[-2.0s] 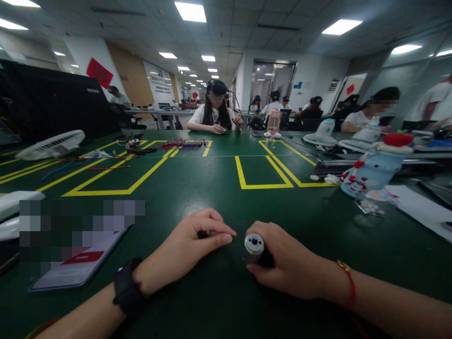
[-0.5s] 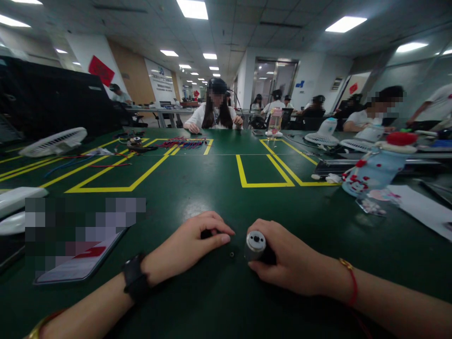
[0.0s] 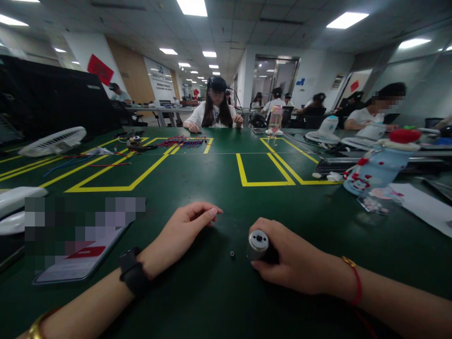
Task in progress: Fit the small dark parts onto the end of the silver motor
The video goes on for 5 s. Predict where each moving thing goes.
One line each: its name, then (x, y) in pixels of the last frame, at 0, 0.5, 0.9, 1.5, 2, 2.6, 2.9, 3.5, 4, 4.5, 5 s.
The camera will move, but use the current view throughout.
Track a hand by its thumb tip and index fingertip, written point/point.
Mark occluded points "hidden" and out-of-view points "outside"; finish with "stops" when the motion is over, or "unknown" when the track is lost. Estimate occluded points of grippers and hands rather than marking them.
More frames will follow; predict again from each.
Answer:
small dark metal ring: (232, 254) (232, 254) (240, 231) (255, 236) (254, 238) (254, 239) (254, 239) (255, 239) (256, 239) (256, 239) (255, 242)
left hand: (218, 209)/(221, 213) (230, 265)/(235, 252) (238, 235)/(244, 233) (251, 239)/(265, 239) (247, 261)/(265, 235) (245, 274)/(263, 236) (245, 277)/(260, 230) (224, 262)/(264, 236) (231, 263)/(260, 228) (235, 260)/(262, 235) (252, 246)/(265, 243)

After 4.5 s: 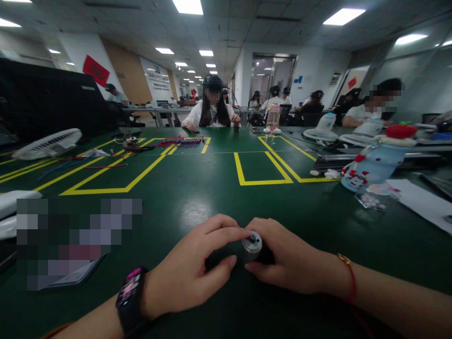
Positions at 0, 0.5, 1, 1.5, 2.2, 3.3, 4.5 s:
small dark metal ring: (252, 238) (251, 242) (249, 241) (231, 233) (228, 252) (231, 219) (250, 236)
left hand: (230, 260)/(257, 234) (247, 246)/(261, 242) (244, 241)/(255, 242) (229, 234)/(235, 234) (225, 259)/(233, 249) (227, 221)/(233, 218) (241, 235)/(257, 237)

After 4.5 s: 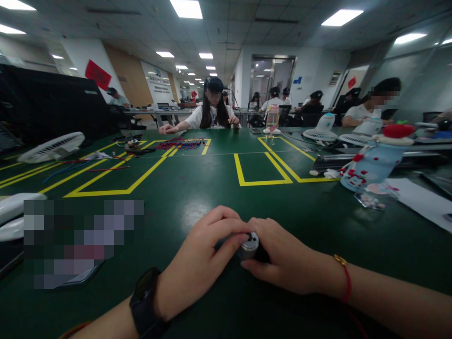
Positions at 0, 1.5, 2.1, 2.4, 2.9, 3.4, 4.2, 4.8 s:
small dark metal ring: (249, 235) (249, 237) (250, 237) (250, 235) (233, 219) (229, 254) stops
left hand: (241, 234)/(256, 236) (243, 244)/(256, 238) (247, 236)/(257, 236) (248, 233)/(253, 238) (230, 221)/(234, 222) (229, 253)/(236, 255) (216, 235)/(227, 243) (212, 253)/(223, 247)
right hand: (246, 264)/(242, 244) (247, 265)/(245, 247) (247, 266)/(242, 243) (246, 264)/(242, 244) (249, 265)/(246, 246) (251, 265)/(247, 247) (253, 264)/(247, 246) (260, 263)/(252, 247)

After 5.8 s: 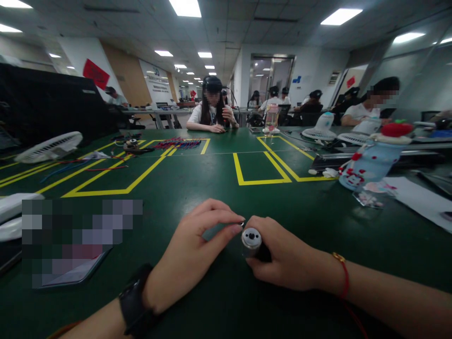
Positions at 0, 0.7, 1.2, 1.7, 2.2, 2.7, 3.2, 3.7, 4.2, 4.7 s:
small dark metal ring: (243, 224) (251, 233) (252, 235) (252, 235) (251, 234) (251, 235) (249, 233) (249, 232) (229, 239) (229, 252)
left hand: (235, 226)/(246, 224) (243, 233)/(257, 233) (236, 235)/(259, 230) (230, 238)/(253, 240) (210, 210)/(218, 209) (216, 214)/(224, 209) (243, 233)/(253, 236) (243, 228)/(251, 233) (226, 236)/(232, 241) (227, 249)/(233, 253)

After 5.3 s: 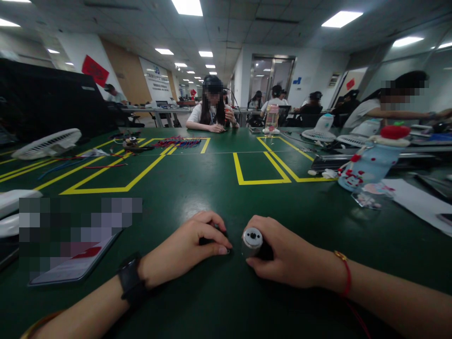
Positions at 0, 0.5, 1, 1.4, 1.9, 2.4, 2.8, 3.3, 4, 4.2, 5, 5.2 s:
small dark metal ring: (230, 250) (228, 252) (228, 252) (228, 252) (228, 252) (232, 242) (248, 226) (251, 232) stops
left hand: (227, 250)/(234, 251) (221, 221)/(225, 230) (210, 206)/(204, 246) (216, 216)/(212, 247) (221, 251)/(228, 242) (230, 244)/(234, 243) (242, 227)/(255, 224) (245, 232)/(256, 234) (212, 202)/(218, 206) (205, 199)/(209, 203) (232, 221)/(238, 225) (244, 235)/(253, 230)

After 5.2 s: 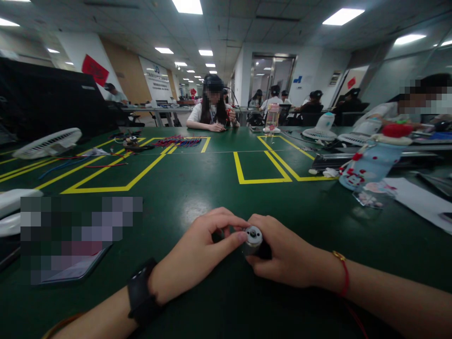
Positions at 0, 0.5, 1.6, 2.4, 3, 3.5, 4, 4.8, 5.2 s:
small dark metal ring: (253, 233) (253, 231) (233, 251) (231, 249) (231, 249) (231, 249) (232, 246) (253, 233) (250, 235)
left hand: (245, 234)/(254, 229) (251, 231)/(260, 235) (231, 251)/(239, 249) (211, 203)/(216, 211) (221, 241)/(227, 234) (229, 251)/(231, 249) (231, 247)/(234, 246) (246, 233)/(258, 234) (223, 211)/(227, 213)

